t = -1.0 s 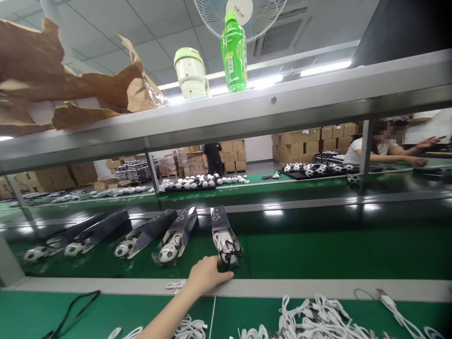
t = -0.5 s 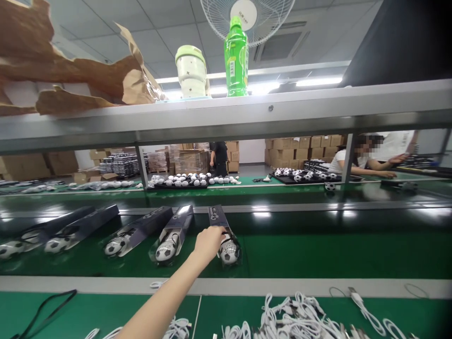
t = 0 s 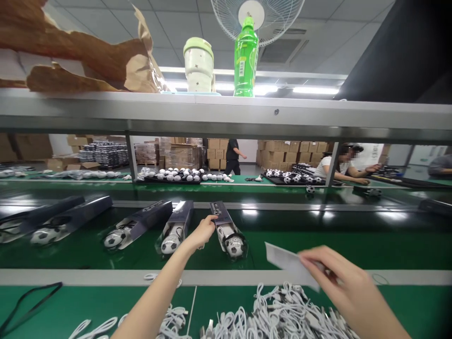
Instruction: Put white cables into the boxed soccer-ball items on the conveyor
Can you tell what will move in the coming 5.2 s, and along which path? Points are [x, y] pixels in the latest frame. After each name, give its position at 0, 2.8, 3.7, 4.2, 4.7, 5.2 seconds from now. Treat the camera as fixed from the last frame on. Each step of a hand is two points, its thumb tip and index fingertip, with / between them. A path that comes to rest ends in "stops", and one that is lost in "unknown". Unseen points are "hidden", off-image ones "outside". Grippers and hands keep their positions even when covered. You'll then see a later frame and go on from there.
coiled white cable: hidden hidden [200, 238] [206, 227] [214, 232] hidden
white paper leaflet: [291, 266] [282, 230] stops
white paper leaflet: hidden [224, 231] [258, 230] stops
white paper leaflet: hidden hidden hidden hidden [316, 280] [217, 230]
left hand: [209, 228]/[216, 219] [182, 291]/[189, 276] [202, 234]/[198, 244] [206, 219]/[204, 219] [198, 227]/[201, 225] [152, 284]/[162, 280]
right hand: [303, 266]/[297, 264] [231, 239]/[228, 241] unknown

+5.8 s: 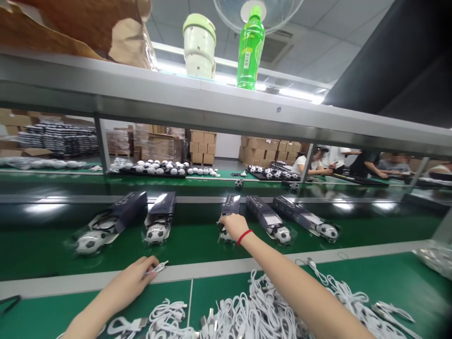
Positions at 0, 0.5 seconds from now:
white paper leaflet: [225, 219] [234, 217]
right hand: [225, 223]/[220, 223] [239, 222]/[232, 221]

